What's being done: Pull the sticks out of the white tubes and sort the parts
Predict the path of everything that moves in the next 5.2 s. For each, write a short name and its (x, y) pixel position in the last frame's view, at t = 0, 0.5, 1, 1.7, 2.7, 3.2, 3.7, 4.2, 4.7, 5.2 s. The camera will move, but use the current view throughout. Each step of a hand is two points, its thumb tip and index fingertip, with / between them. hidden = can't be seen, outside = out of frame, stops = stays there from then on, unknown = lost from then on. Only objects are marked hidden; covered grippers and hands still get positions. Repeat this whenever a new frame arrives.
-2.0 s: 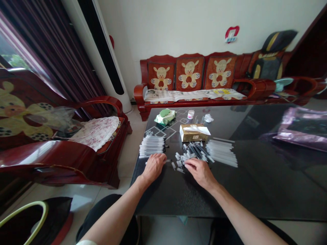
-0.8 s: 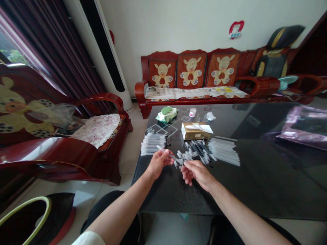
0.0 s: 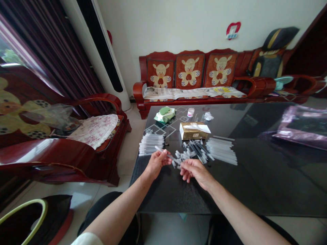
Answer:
translucent white pen tube: (163, 152) (164, 152) (164, 152) (163, 153) (164, 153) (167, 155) (155, 147) (167, 155) (185, 173) (179, 165)
thin ink refill stick: hidden (177, 163) (178, 164) (209, 157) (207, 155) (190, 160) (201, 158) (192, 156) hidden hidden
left hand: (167, 151)/(170, 155) (167, 151)/(170, 155) (167, 151)/(170, 155) (166, 150)/(168, 154) (167, 151)/(169, 155) (170, 153)/(174, 157) (156, 143)/(158, 146) (172, 154)/(175, 157) (174, 156)/(175, 156) (178, 160)/(177, 166)
right hand: (182, 164)/(182, 169) (183, 162)/(181, 170) (182, 165)/(182, 169) (214, 160)/(215, 163) (214, 165)/(210, 164) (196, 160)/(194, 164) (203, 160)/(205, 165) (194, 158)/(196, 164) (184, 168)/(182, 175) (181, 166)/(183, 176)

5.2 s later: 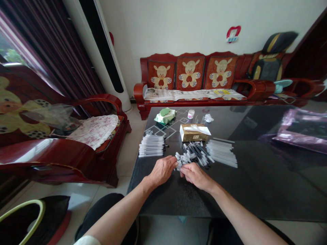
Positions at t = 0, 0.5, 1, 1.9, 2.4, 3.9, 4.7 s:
translucent white pen tube: (179, 167) (180, 168) (178, 166) (200, 152) (224, 147) hidden hidden
translucent white pen tube: hidden hidden hidden hidden hidden (153, 154) (177, 164)
small translucent pen grip: hidden hidden (173, 165) (170, 157) (173, 163) hidden hidden
left hand: (178, 162)/(177, 168) (178, 164)/(175, 169) (173, 160)/(170, 170) (166, 153)/(165, 163) (172, 160)/(171, 167) (155, 157)/(157, 156) (177, 166)/(178, 166)
right hand: (181, 168)/(183, 178) (184, 168)/(182, 178) (183, 169)/(183, 173) (199, 158)/(197, 159) (220, 152)/(217, 151) (189, 169)/(191, 172) (183, 167)/(183, 175)

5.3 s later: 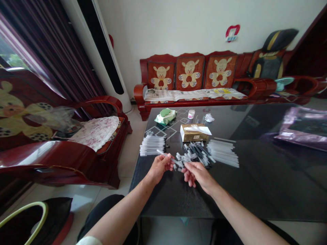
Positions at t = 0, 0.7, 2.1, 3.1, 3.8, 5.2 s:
thin ink refill stick: hidden hidden (179, 165) (185, 163) (189, 163) (202, 158)
left hand: (171, 155)/(174, 160) (171, 155)/(174, 160) (170, 155)/(174, 159) (167, 152)/(170, 156) (169, 154)/(172, 158) (167, 153)/(169, 155)
right hand: (186, 164)/(183, 172) (184, 167)/(184, 172) (184, 166)/(184, 172) (190, 164)/(191, 169) (194, 166)/(194, 166) (207, 160)/(208, 163)

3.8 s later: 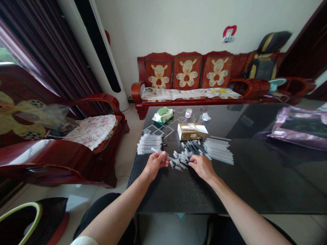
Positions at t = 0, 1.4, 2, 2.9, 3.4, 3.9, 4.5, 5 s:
translucent white pen tube: (162, 154) (162, 153) (163, 154) (163, 153) (173, 159) (178, 165) (176, 162) (177, 165)
thin ink refill stick: (186, 161) (198, 155) (198, 156) (195, 153) hidden hidden hidden hidden
left hand: (166, 152)/(168, 156) (164, 151)/(166, 153) (165, 152)/(167, 154) (167, 153)/(170, 156) (168, 152)/(170, 152) (177, 161)/(177, 164) (174, 157)/(176, 161) (173, 160)/(173, 166)
right hand: (190, 163)/(190, 163) (203, 158)/(203, 161) (205, 160)/(202, 163) (197, 156)/(198, 159) (181, 168)/(182, 172) (180, 167)/(178, 175) (179, 167)/(180, 173) (180, 165)/(178, 174)

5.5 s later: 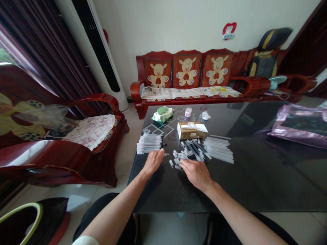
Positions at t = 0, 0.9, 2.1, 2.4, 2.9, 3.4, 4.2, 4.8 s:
translucent white pen tube: (182, 161) (223, 146) hidden hidden hidden hidden hidden hidden
translucent white pen tube: hidden hidden hidden hidden (150, 152) (153, 155) (170, 160) (161, 153)
small translucent pen grip: (166, 154) (172, 159) hidden hidden hidden hidden hidden hidden
left hand: (164, 150)/(162, 163) (170, 157)/(170, 163) (165, 157)/(167, 154) (151, 148)/(153, 146) (149, 153)/(153, 150) (153, 156)/(155, 155) (169, 161)/(172, 157) (167, 152)/(170, 156)
right hand: (181, 165)/(181, 168) (218, 147)/(215, 147) (202, 156)/(206, 165) (205, 165)/(208, 173) (193, 167)/(197, 172) (186, 169)/(190, 174) (179, 162)/(179, 171) (179, 160)/(175, 170)

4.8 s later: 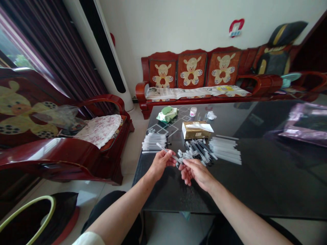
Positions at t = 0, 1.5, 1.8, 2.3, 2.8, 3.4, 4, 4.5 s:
thin ink refill stick: hidden hidden hidden (178, 159) (192, 158) (185, 158) (210, 150) hidden
left hand: (172, 150)/(175, 155) (171, 150)/(174, 154) (172, 150)/(174, 155) (170, 149)/(172, 153) (168, 148)/(171, 151) (171, 150)/(174, 154) (164, 145)/(166, 148) (168, 148)/(169, 151)
right hand: (184, 159)/(181, 169) (183, 159)/(180, 168) (183, 160)/(181, 168) (182, 162)/(182, 168) (198, 161)/(198, 163) (190, 159)/(190, 167) (213, 153)/(214, 156) (188, 186)/(188, 186)

